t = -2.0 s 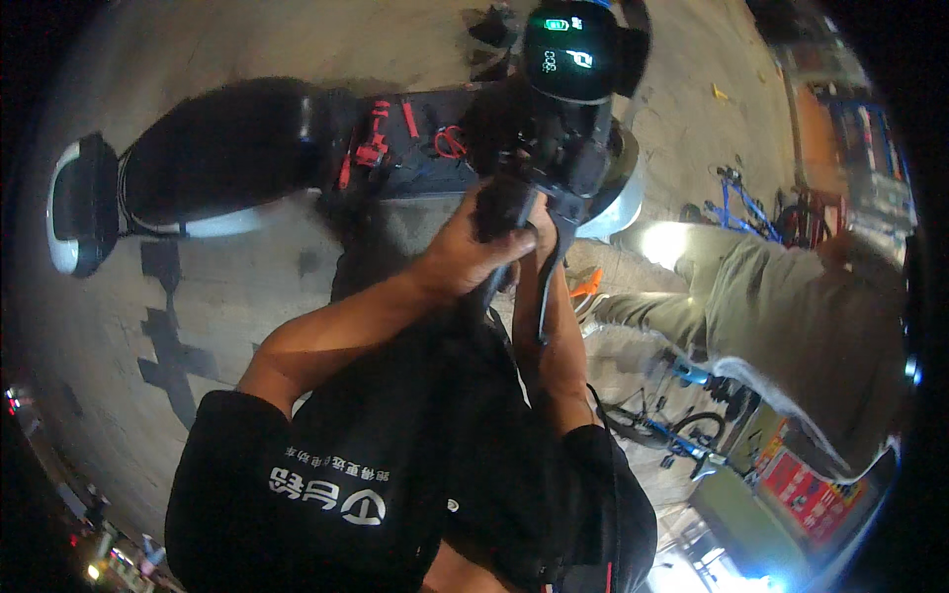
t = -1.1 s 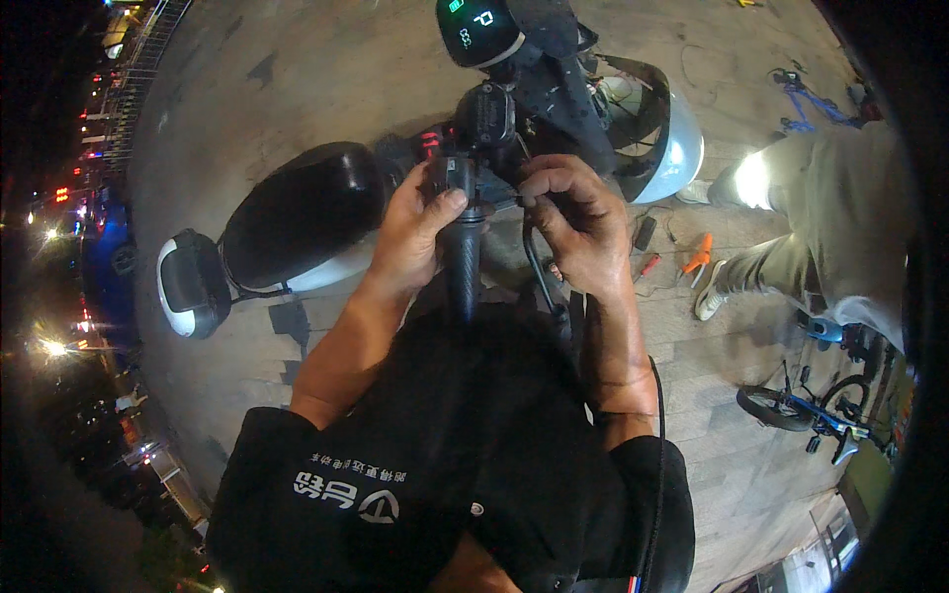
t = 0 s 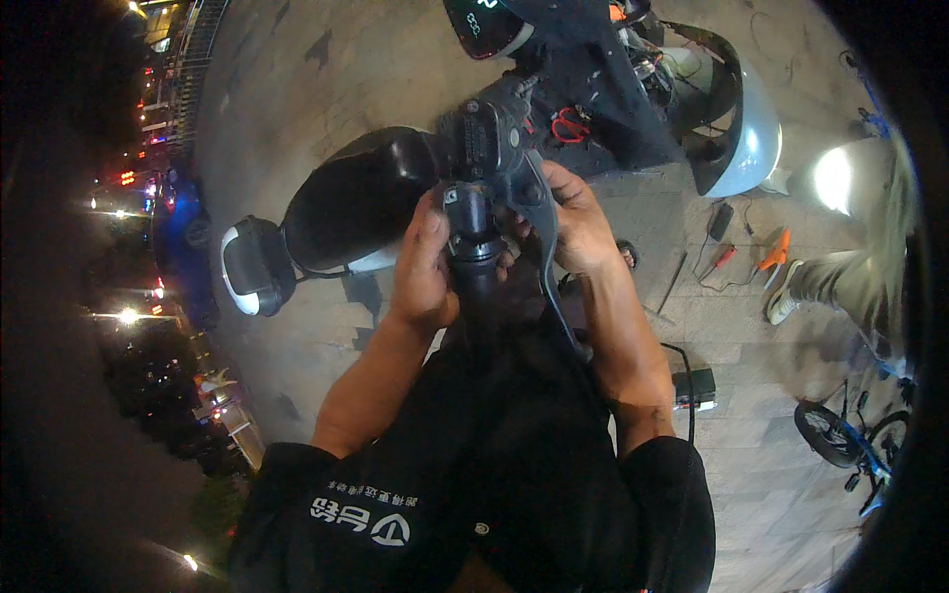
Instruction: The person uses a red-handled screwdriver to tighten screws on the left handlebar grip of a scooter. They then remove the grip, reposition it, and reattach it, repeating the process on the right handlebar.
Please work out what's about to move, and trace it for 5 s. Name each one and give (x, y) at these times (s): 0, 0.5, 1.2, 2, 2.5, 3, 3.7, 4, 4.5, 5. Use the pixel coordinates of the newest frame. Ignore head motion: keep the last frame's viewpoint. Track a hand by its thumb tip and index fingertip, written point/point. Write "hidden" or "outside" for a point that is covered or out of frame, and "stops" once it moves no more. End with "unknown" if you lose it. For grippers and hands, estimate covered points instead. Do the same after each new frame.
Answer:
black switch housing cover: hidden hidden (477, 174) (527, 199) (439, 214) (447, 251) (467, 268) (542, 261) (532, 210) (531, 236)
left hand: (432, 210)/(469, 186) (452, 219)/(473, 213) (460, 235)/(465, 232) (439, 270)/(440, 271) (422, 241)/(430, 237) (413, 232)/(419, 226) (355, 198)/(352, 196) (386, 197)/(393, 187) (446, 211)/(465, 161) (497, 257)/(461, 165)
right hand: (523, 191)/(514, 179) (539, 217)/(534, 209) (526, 232)/(529, 230) (541, 207)/(550, 207) (471, 228)/(485, 215) (463, 255)/(476, 229) (477, 267)/(490, 236) (547, 261)/(546, 229) (544, 226)/(537, 178) (584, 246)/(537, 215)

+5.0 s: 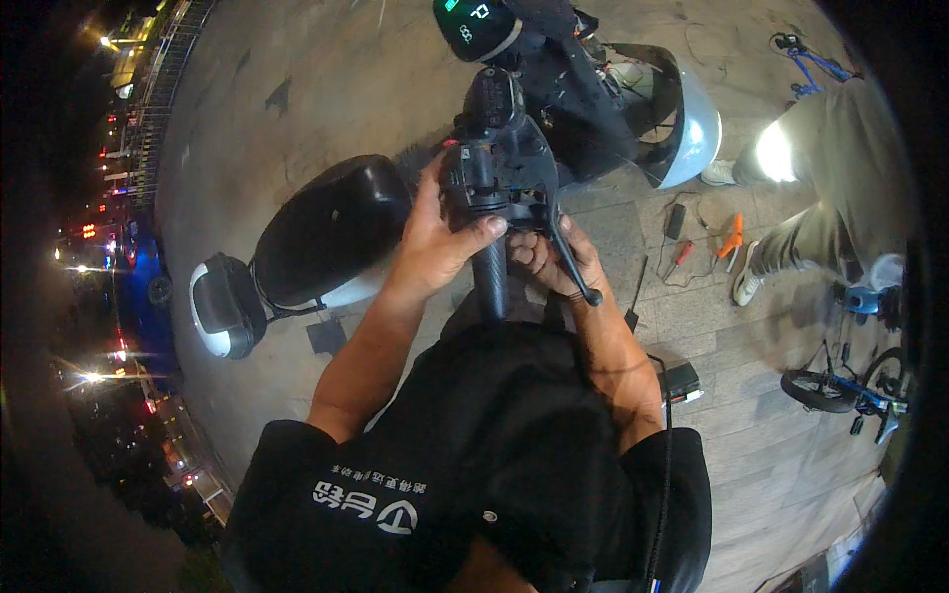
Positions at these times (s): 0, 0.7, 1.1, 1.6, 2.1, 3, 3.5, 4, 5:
scooter handlebar with black grip and switch unit: (472, 175) (480, 172) (478, 174) (480, 171) (474, 172) (468, 179) (469, 179) (476, 181) (485, 189)
black switch housing cover: (523, 212) (538, 243) (566, 315) (560, 313) (527, 209) (518, 192) (513, 179) stops
left hand: (500, 224)/(458, 150) (512, 286)/(525, 261) (524, 318)/(543, 301) (520, 308)/(529, 287) (488, 202)/(462, 150) (502, 217)/(469, 143) (503, 218)/(473, 145) (495, 198)/(486, 154) (509, 217)/(490, 158)
right hand: (571, 217)/(523, 200) (571, 264)/(550, 231) (575, 340)/(557, 289) (562, 345)/(549, 288) (538, 219)/(536, 181) (520, 211)/(532, 175) (520, 187)/(533, 163) (533, 213)/(540, 176) (535, 224)/(549, 192)

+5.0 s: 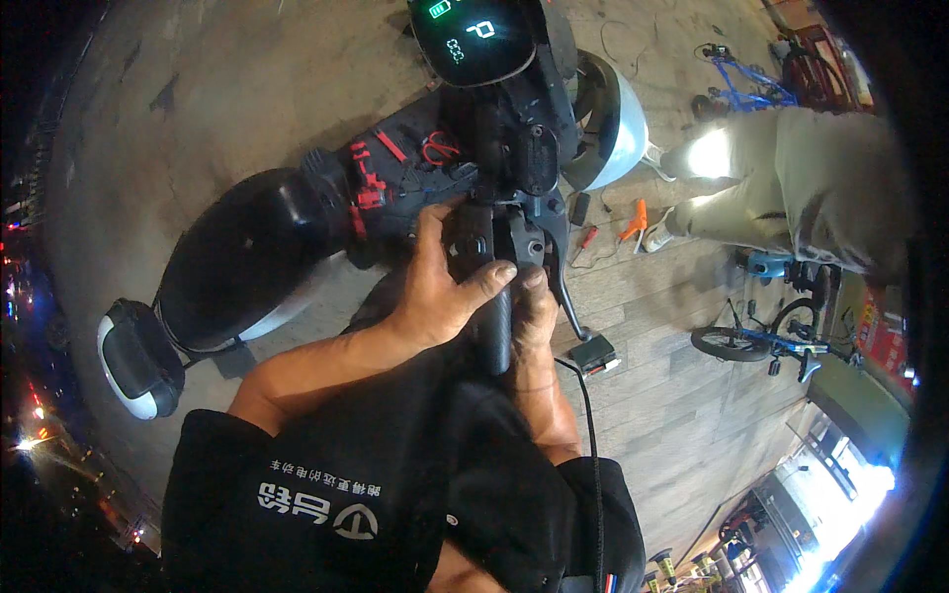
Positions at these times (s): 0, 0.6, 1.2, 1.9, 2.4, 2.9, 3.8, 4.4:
scooter handlebar with black grip and switch unit: (474, 240) (466, 237) (467, 243) (462, 240) (460, 248) (460, 254) (461, 245) (477, 246)
black switch housing cover: (525, 242) (509, 240) (508, 236) (489, 239) (488, 247) (486, 256) (487, 246) (512, 247)
left hand: (509, 275)/(470, 200) (505, 280)/(457, 203) (472, 266)/(456, 212) (478, 266)/(452, 208) (476, 272)/(448, 209) (477, 278)/(453, 213) (472, 262)/(471, 217) (500, 258)/(493, 214)
right hand: (524, 273)/(517, 227) (517, 269)/(504, 224) (513, 267)/(501, 228) (501, 251)/(498, 218) (509, 266)/(496, 220) (506, 289)/(485, 227) (505, 269)/(478, 217) (539, 292)/(548, 245)

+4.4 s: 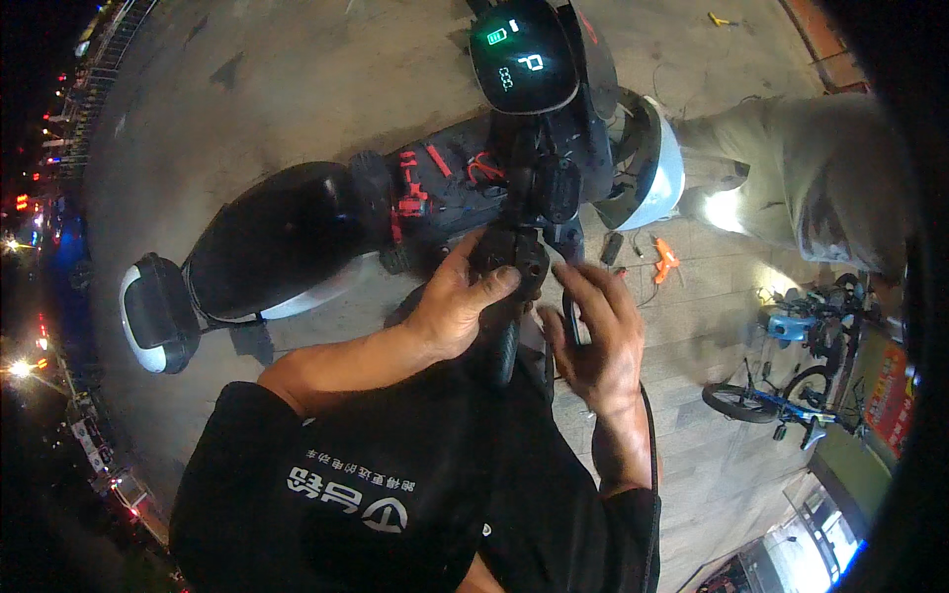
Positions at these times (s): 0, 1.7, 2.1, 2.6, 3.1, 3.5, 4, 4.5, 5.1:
black switch housing cover: (531, 267) (529, 268) (531, 266) (528, 260) (528, 250) (529, 255) (524, 260) (523, 245) (525, 257)
left hand: (517, 275)/(518, 235) (516, 279)/(509, 232) (519, 280)/(514, 234) (517, 277)/(519, 238) (533, 272)/(518, 234) (527, 277)/(512, 217) (502, 247)/(512, 215) (518, 248)/(506, 227) (508, 234)/(507, 213)
right hand: (550, 313)/(564, 269) (550, 295)/(544, 263) (546, 295)/(544, 263) (544, 289)/(539, 255) (547, 299)/(546, 248) (546, 305)/(551, 252) (552, 316)/(541, 243) (557, 301)/(538, 242) (556, 269)/(587, 216)

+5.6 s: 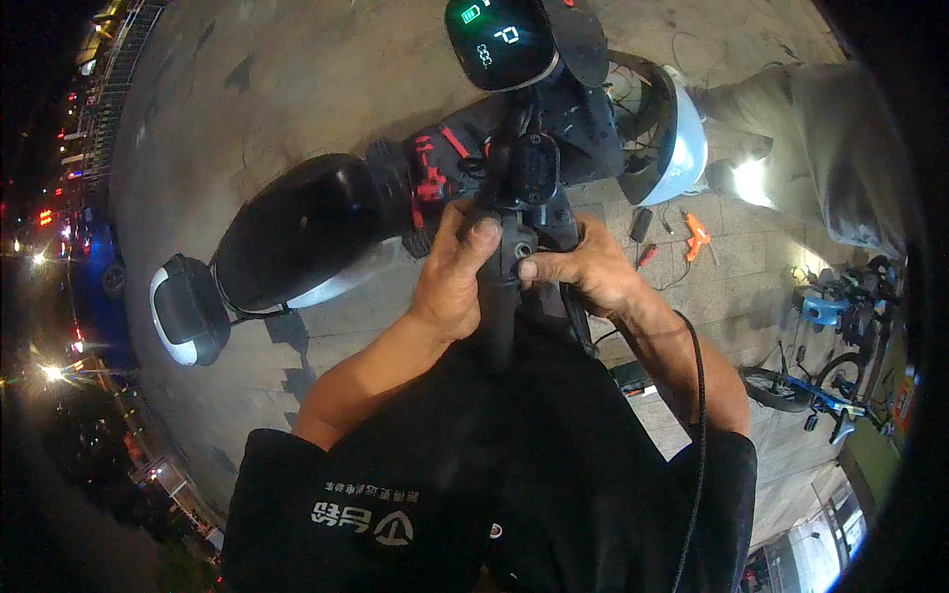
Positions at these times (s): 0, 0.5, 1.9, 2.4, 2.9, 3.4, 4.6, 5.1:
scooter handlebar with black grip and switch unit: (497, 245) (491, 250) (484, 247) (475, 246) (472, 246) (470, 246) (395, 233) (377, 315)
black switch housing cover: (519, 246) (511, 247) (498, 248) (485, 244) (482, 245) (480, 245) hidden hidden
left hand: (482, 220)/(496, 199) (474, 228)/(500, 204) (480, 216)/(491, 212) (452, 208)/(492, 204) (470, 210)/(484, 202) (464, 220)/(473, 207) (378, 205)/(399, 174) (362, 287)/(365, 240)
right hand: (519, 273)/(519, 248) (515, 259)/(511, 240) (584, 218)/(526, 236) (500, 246)/(499, 222) (501, 244)/(500, 220) (523, 234)/(514, 224) (644, 302)/(644, 299) (513, 183)/(513, 183)

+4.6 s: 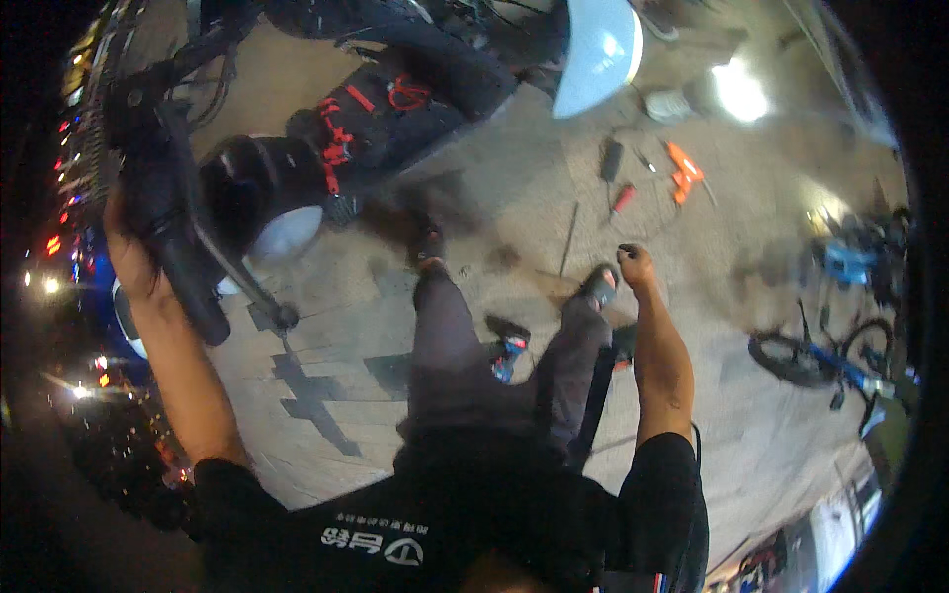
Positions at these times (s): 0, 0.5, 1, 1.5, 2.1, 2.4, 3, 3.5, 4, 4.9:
scooter handlebar with black grip and switch unit: (151, 200) (112, 284) (176, 205) (196, 186) (199, 176) (196, 176) (195, 179) (186, 208) (118, 292) (145, 256)
black switch housing cover: hidden hidden (192, 196) (206, 172) (209, 162) (206, 163) (206, 172) hidden hidden hidden
small metal screw: hidden hidden (360, 169) (175, 147) (183, 148) (191, 135) hidden hidden hidden hidden
left hand: (116, 182)/(153, 143) (98, 260)/(135, 215) (122, 189)/(174, 153) (173, 160)/(199, 136) (175, 155)/(201, 134) (173, 157)/(200, 136) (165, 157)/(197, 135) (139, 200)/(181, 167) (111, 249)/(148, 209) (104, 262)/(161, 219)
right hand: (617, 253)/(618, 249) (441, 128)/(445, 128) (367, 176)/(366, 163) (205, 134)/(174, 122) (206, 142)/(183, 130) (208, 136)/(194, 119) (198, 143)/(206, 114) (409, 133)/(417, 104) (436, 121)/(445, 129) (435, 139)/(438, 135)

